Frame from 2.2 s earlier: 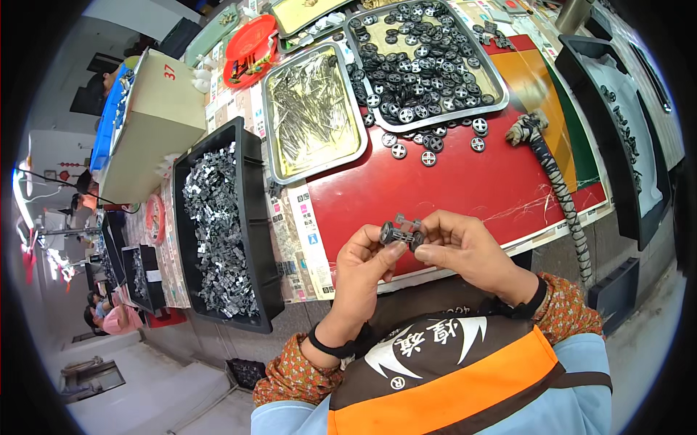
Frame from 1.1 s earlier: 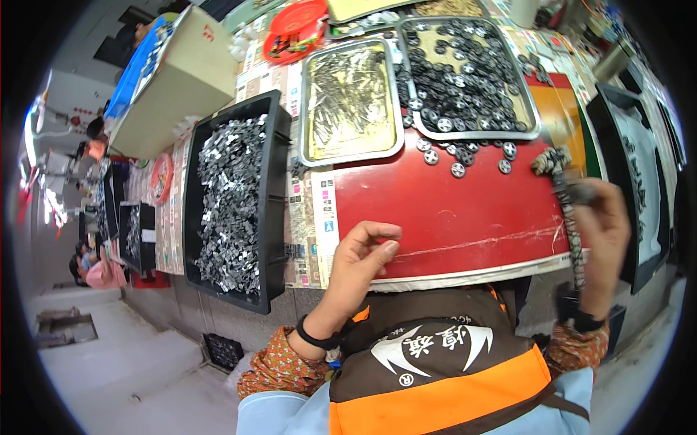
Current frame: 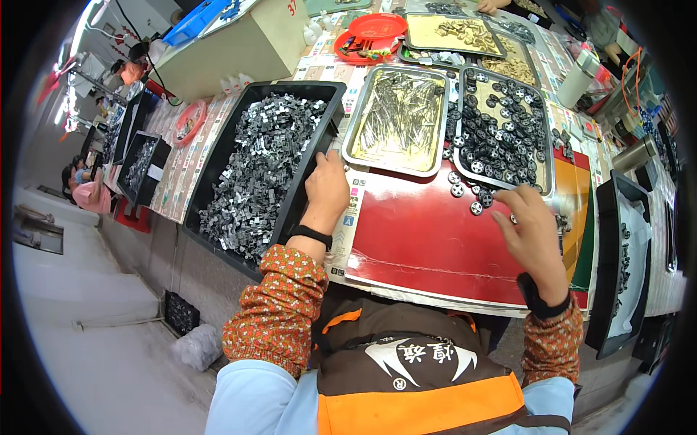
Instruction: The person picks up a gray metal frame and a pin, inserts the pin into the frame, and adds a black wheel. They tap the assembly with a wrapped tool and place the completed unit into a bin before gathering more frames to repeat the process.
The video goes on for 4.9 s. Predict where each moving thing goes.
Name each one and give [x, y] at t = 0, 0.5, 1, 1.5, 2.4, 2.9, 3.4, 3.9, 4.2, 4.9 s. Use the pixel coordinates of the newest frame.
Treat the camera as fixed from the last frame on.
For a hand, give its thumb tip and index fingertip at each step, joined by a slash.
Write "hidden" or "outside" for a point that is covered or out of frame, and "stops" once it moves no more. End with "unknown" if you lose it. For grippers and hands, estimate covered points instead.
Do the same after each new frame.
gray metal frame: hidden [350, 182] [357, 206] [387, 232] [413, 257] [422, 269] [423, 268] [425, 271] [427, 276] [428, 279]
thin metal pin: hidden hidden hidden [417, 223] [429, 266] [434, 278] [435, 277] [435, 281] [436, 287] [439, 292]
left hand: [338, 173]/[333, 160] [348, 187]/[341, 175] [365, 214]/[363, 187] [391, 242]/[396, 223] [417, 268]/[424, 267] [424, 282]/[430, 282] [425, 276]/[430, 278] [424, 277]/[429, 287] [427, 284]/[431, 289] [427, 287]/[432, 295]
right hand: [500, 211]/[503, 197] [394, 148]/[395, 149] [394, 150]/[394, 149] [431, 229]/[433, 223] [440, 273]/[442, 267] [446, 283]/[446, 280] [444, 280]/[440, 284] [445, 286]/[447, 284] [445, 287]/[446, 287] [447, 297]/[447, 293]

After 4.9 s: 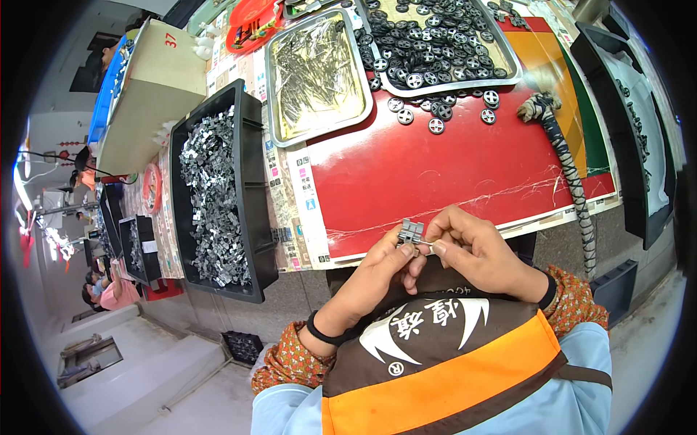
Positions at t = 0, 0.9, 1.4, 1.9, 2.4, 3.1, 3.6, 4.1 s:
gray metal frame: [411, 232] [411, 234] [419, 236] [423, 237] [418, 224] [389, 190] [407, 165] [407, 165]
thin metal pin: [426, 244] [427, 242] [427, 244] [429, 246] [414, 231] [395, 198] hidden hidden
black wheel with silver hub: [436, 126] [436, 126] [436, 126] [436, 126] [436, 126] [431, 149] [418, 172] [416, 170]
left hand: [411, 241]/[424, 246] [415, 243]/[423, 244] [423, 248]/[431, 247] [425, 248]/[433, 247] [420, 237]/[423, 231] [387, 201]/[385, 192] [407, 177]/[401, 170] [406, 177]/[399, 170]
right hand: [437, 245]/[436, 241] [436, 246]/[443, 249] [432, 243]/[440, 249] [433, 245]/[438, 247] [429, 229]/[435, 232] [437, 150]/[432, 139] [444, 182]/[442, 165] [450, 194]/[449, 179]

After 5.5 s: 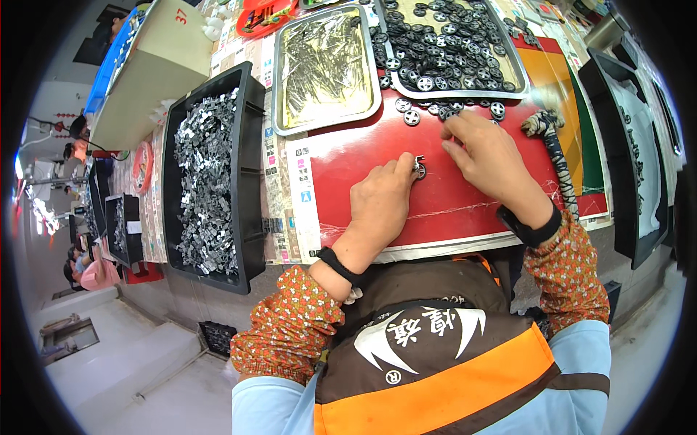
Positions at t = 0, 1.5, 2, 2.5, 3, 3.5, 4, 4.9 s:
black wheel with silver hub: [448, 132] [427, 159] [429, 158] [436, 151] [441, 149] [437, 153] [439, 156] [434, 160]
cloth-wrapped hammer: [554, 149] [554, 149] [554, 149] [554, 149] [554, 149] [554, 149] [554, 149] [470, 173]
left hand: [415, 174]/[404, 171] [417, 164]/[411, 160] [418, 165]/[411, 157] [427, 165]/[417, 155] [429, 163]/[421, 154] [427, 163]/[421, 157] [427, 167]/[421, 160] [424, 169]/[419, 163]
right hand: [449, 144]/[450, 137] [432, 164]/[421, 154] [435, 163]/[426, 156] [440, 157]/[433, 151] [447, 157]/[438, 148] [451, 167]/[431, 150] [505, 160]/[496, 136] [495, 193]/[487, 147]

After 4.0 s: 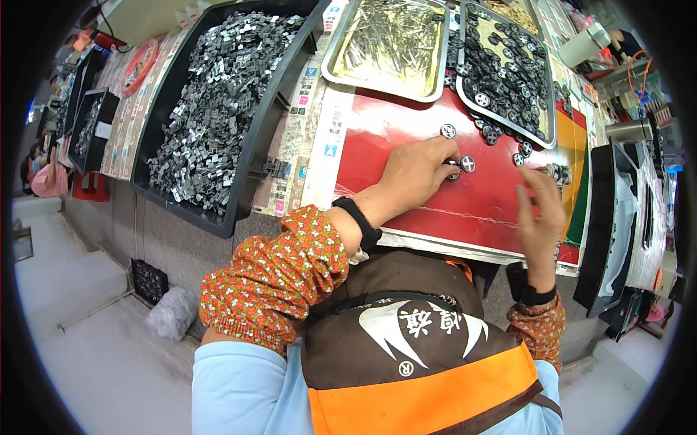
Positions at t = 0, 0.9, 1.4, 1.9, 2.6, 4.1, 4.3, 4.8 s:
gray metal frame: [455, 164] [452, 165] [451, 166] [453, 168] [453, 167] [463, 165] [465, 164] [474, 158]
black wheel with silver hub: [467, 164] [462, 166] [462, 165] [463, 169] [464, 168] [473, 164] [475, 162] [481, 155]
cloth-wrapped hammer: [560, 185] [501, 189] [546, 188] [518, 166] [528, 183] [530, 202] stops
right hand: [523, 190]/[525, 168] [513, 213]/[527, 173] [548, 214]/[561, 171] [523, 196]/[532, 150] [529, 207]/[542, 166] [484, 176]/[477, 152] [484, 175]/[477, 150] [488, 166]/[480, 149]

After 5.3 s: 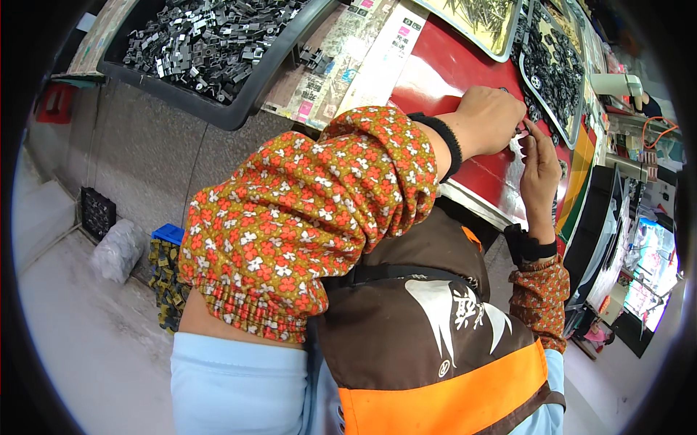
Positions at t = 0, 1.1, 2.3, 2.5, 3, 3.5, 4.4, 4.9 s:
black wheel with silver hub: [522, 127] [519, 128] [501, 137] [493, 132] [490, 134] [498, 138] [506, 141] [504, 143]
cloth-wrapped hammer: hidden hidden [545, 197] [545, 195] [561, 205] [585, 187] [553, 163] [545, 175]
left hand: [513, 132]/[509, 122] [509, 134]/[506, 123] [489, 140]/[489, 129] [481, 135]/[483, 127] [477, 134]/[484, 128] [488, 141]/[490, 132] [493, 144]/[495, 134] [496, 143]/[495, 134]
right hand: [529, 138]/[526, 122] [529, 136]/[526, 124] [542, 210]/[555, 199] [543, 207]/[555, 200] [559, 221]/[559, 205] [569, 202]/[605, 173] [541, 188]/[569, 153] [538, 199]/[567, 162]

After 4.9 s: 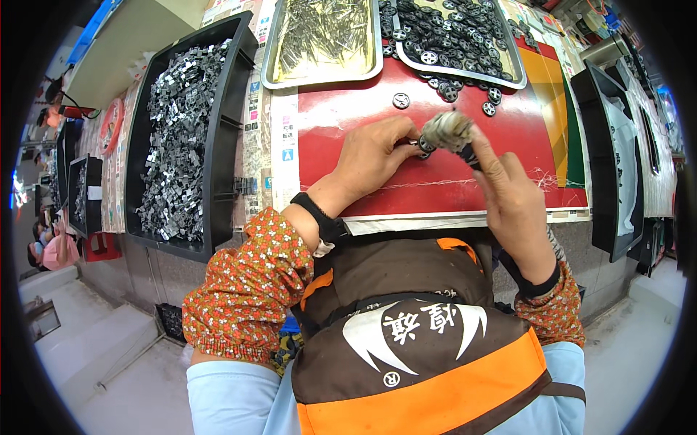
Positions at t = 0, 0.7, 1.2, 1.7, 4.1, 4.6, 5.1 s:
black wheel with silver hub: [423, 152] [424, 155] [419, 147] [436, 165] hidden hidden hidden
black wheel with silver hub: [426, 144] [426, 148] [417, 131] [415, 135] hidden hidden hidden
cloth-wrapped hammer: [467, 153] [467, 156] [515, 135] [544, 144] [538, 153] stops
left hand: [418, 148]/[412, 142] [421, 152]/[416, 145] [410, 143]/[404, 136] [418, 148]/[411, 154] [263, 185]/[271, 168] [221, 177]/[198, 131] [212, 171]/[192, 139]
right hand: [482, 177]/[473, 128] [478, 179]/[472, 130] [515, 156]/[525, 111] [527, 165]/[535, 142] [585, 130]/[591, 112] [515, 116]/[510, 89] [386, 161]/[371, 130]

